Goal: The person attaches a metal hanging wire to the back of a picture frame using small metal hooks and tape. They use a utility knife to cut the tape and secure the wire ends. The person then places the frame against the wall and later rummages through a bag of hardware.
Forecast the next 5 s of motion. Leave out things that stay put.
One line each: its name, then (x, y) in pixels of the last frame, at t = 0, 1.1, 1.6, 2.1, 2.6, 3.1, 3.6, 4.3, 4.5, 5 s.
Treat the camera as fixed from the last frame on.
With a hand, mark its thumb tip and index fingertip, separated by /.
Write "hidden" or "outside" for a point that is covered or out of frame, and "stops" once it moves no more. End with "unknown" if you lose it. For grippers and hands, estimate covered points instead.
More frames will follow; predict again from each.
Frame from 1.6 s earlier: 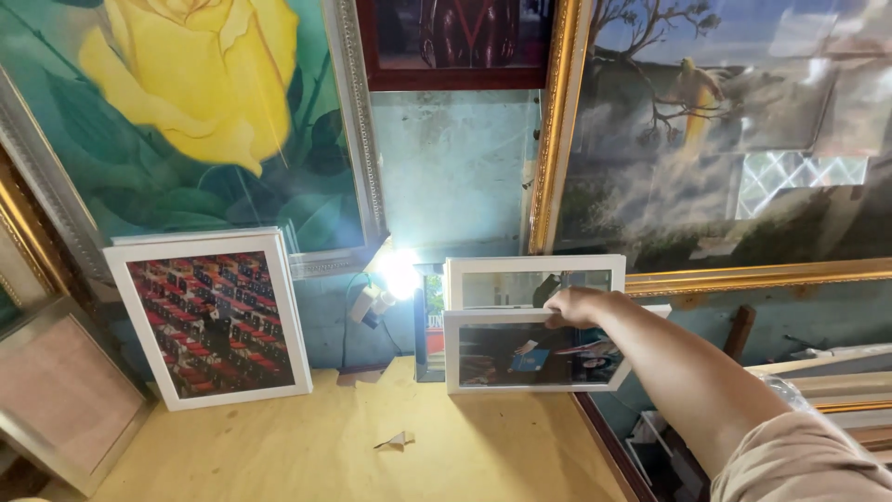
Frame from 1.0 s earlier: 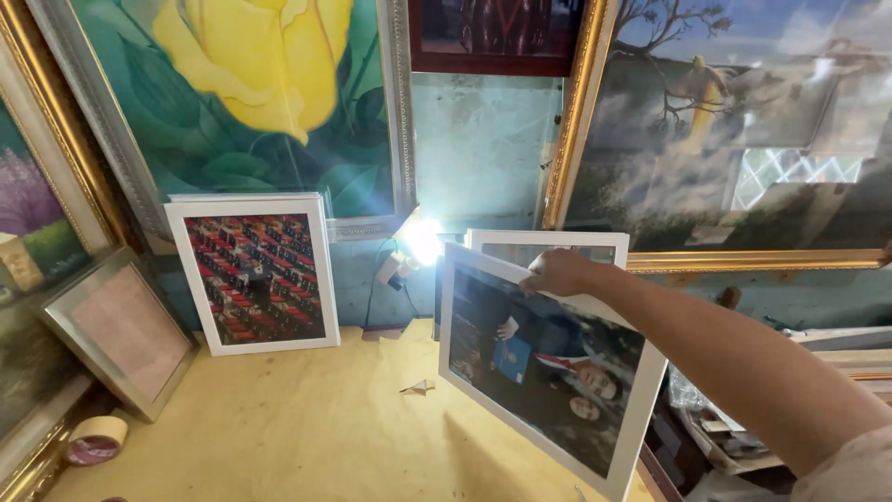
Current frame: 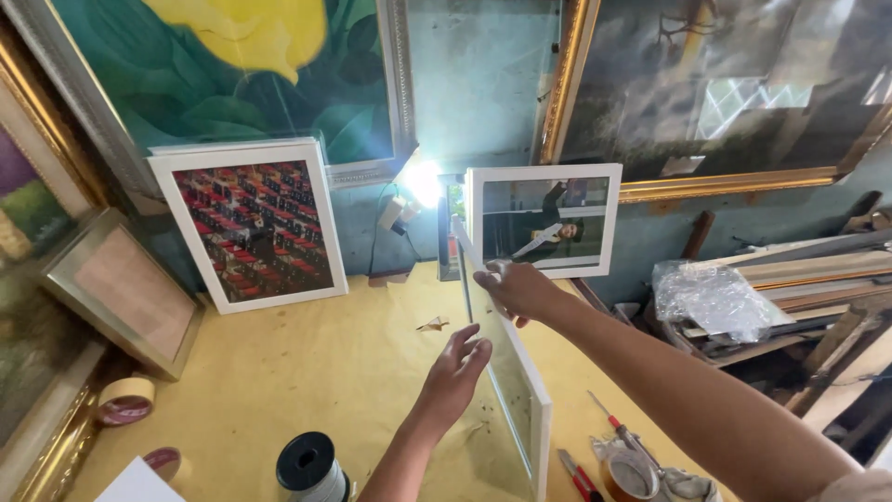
white picture frame with brown backing: (502, 360) (453, 418) (450, 426) (446, 427) (445, 426) (447, 426) (447, 427) (450, 420) stops
left hand: (485, 340)/(480, 327) (394, 444)/(373, 463) (398, 480)/(363, 464) (388, 486)/(366, 462) (387, 487)/(365, 463) (386, 487)/(366, 463) outside/(370, 485) outside outside outside
right hand: (476, 272)/(484, 267) (534, 432)/(542, 426) (521, 435)/(541, 422) (519, 437)/(540, 423) (519, 439)/(539, 425) (521, 440)/(541, 424) (521, 442)/(542, 424) (511, 459)/(524, 423) (479, 475)/(478, 462) outside

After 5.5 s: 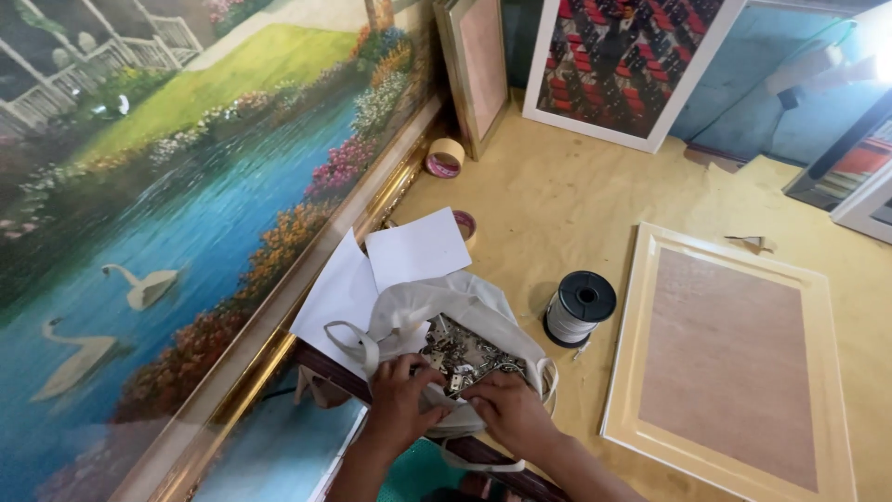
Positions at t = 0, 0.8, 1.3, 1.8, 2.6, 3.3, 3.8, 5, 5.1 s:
grey cloth bag of metal hardware: (453, 351) (463, 347) (377, 321) (343, 300) (324, 304) (318, 308) (320, 309) (288, 308) (288, 308)
left hand: (445, 411)/(443, 386) (440, 386)/(428, 360) (389, 367)/(403, 345) (374, 349)/(388, 343) (372, 348)/(393, 344) (360, 335)/(379, 329) (368, 347)/(384, 325) (362, 326)/(370, 310) (362, 326)/(372, 311)
right hand: (475, 399)/(461, 396) (471, 391)/(458, 383) (461, 343)/(451, 338) (420, 348)/(413, 345) (439, 342)/(443, 341) (446, 330)/(444, 323) (462, 342)/(444, 313) (422, 349)/(413, 348) (436, 347)/(423, 345)

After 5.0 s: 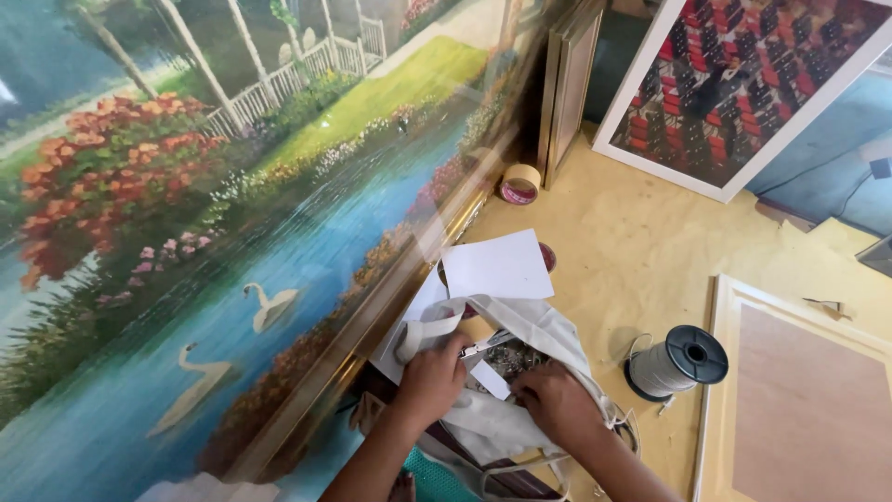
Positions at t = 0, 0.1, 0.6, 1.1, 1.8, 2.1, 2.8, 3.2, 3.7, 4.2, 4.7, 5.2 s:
grey cloth bag of metal hardware: (509, 374) (510, 374) (498, 368) (508, 374) (513, 379) (512, 381) (519, 386) (521, 381) (524, 386) (524, 385) (526, 386) (519, 383)
left hand: (460, 363)/(468, 346) (461, 363)/(470, 347) (447, 346)/(458, 335) (470, 380)/(476, 358) (470, 382)/(478, 360) (479, 386)/(478, 360) (503, 421)/(499, 406) (517, 427)/(517, 397) (495, 404)/(506, 396) (528, 454)/(524, 394) (533, 426)/(525, 397) (528, 425)/(523, 421)
right hand: (523, 394)/(513, 392) (539, 394)/(522, 389) (528, 365)/(515, 354) (522, 380)/(503, 375) (501, 381)/(502, 379) (503, 380)/(498, 367) (551, 382)/(541, 368) (575, 414)/(566, 414) (551, 421)/(544, 406) (551, 419)/(533, 395) (570, 422)/(565, 420) (570, 401)/(567, 391)

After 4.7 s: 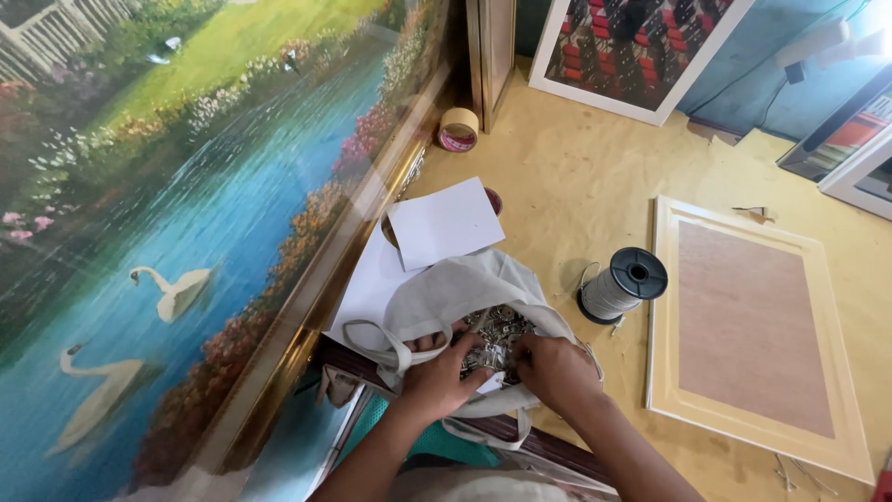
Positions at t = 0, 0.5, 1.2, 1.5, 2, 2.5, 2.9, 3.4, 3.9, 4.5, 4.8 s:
left hand: (490, 372)/(481, 346) (486, 372)/(482, 368) (497, 341)/(493, 307) (493, 345)/(496, 309) (492, 341)/(494, 312) (492, 338)/(494, 294) (489, 339)/(492, 290) (487, 336)/(497, 294) (485, 335)/(494, 299) (497, 335)/(496, 306) (496, 338)/(494, 303)
right hand: (527, 361)/(523, 360) (524, 342)/(521, 333) (526, 346)/(516, 312) (528, 344)/(504, 341) (519, 330)/(505, 328) (533, 320)/(535, 302) (520, 355)/(500, 326) (547, 326)/(542, 317) (552, 328)/(540, 315) (532, 342)/(519, 338) (544, 352)/(541, 350)

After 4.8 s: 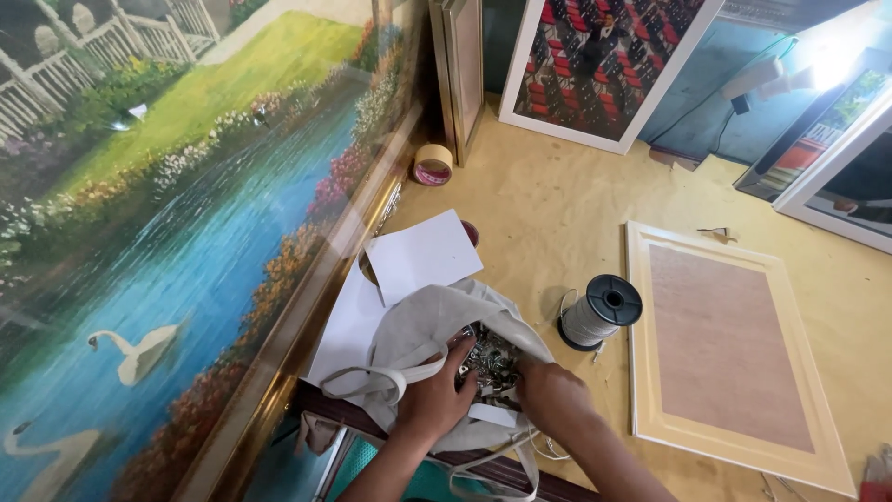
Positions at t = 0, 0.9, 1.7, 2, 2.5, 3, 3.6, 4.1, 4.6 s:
left hand: (476, 372)/(473, 336) (490, 383)/(477, 343) (463, 369)/(478, 349) (481, 371)/(480, 349) (476, 375)/(479, 351) (465, 370)/(475, 344) (460, 365)/(474, 344) (474, 369)/(474, 344) (493, 393)/(481, 345)
right hand: (525, 383)/(522, 381) (500, 376)/(505, 369) (501, 389)/(493, 378) (513, 363)/(510, 357) (516, 373)/(503, 368) (505, 366)/(512, 360) (510, 380)/(507, 380) (513, 419)/(510, 408) (509, 405)/(501, 398)

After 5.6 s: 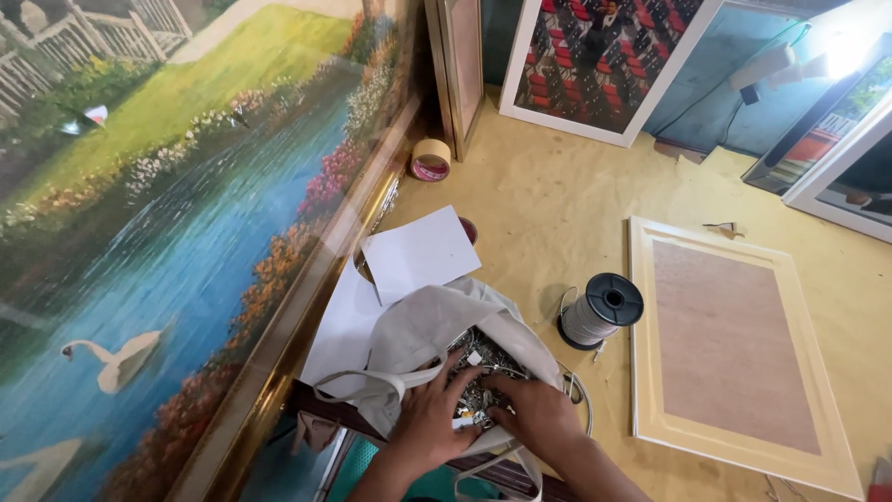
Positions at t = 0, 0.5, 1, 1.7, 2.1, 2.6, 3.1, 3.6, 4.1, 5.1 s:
left hand: (476, 430)/(481, 367) (474, 415)/(465, 409) (464, 410)/(477, 374) (471, 407)/(470, 376) (487, 428)/(488, 414) (478, 407)/(487, 382) (514, 427)/(517, 411) (500, 408)/(520, 392) (498, 396)/(512, 380) (488, 395)/(497, 407)
right hand: (494, 413)/(485, 384) (511, 368)/(510, 351) (500, 390)/(492, 378) (534, 412)/(522, 409) (528, 416)/(509, 400) (533, 421)/(525, 367) (546, 429)/(533, 424) (550, 415)/(548, 386) (538, 424)/(509, 410) (551, 402)/(544, 398)

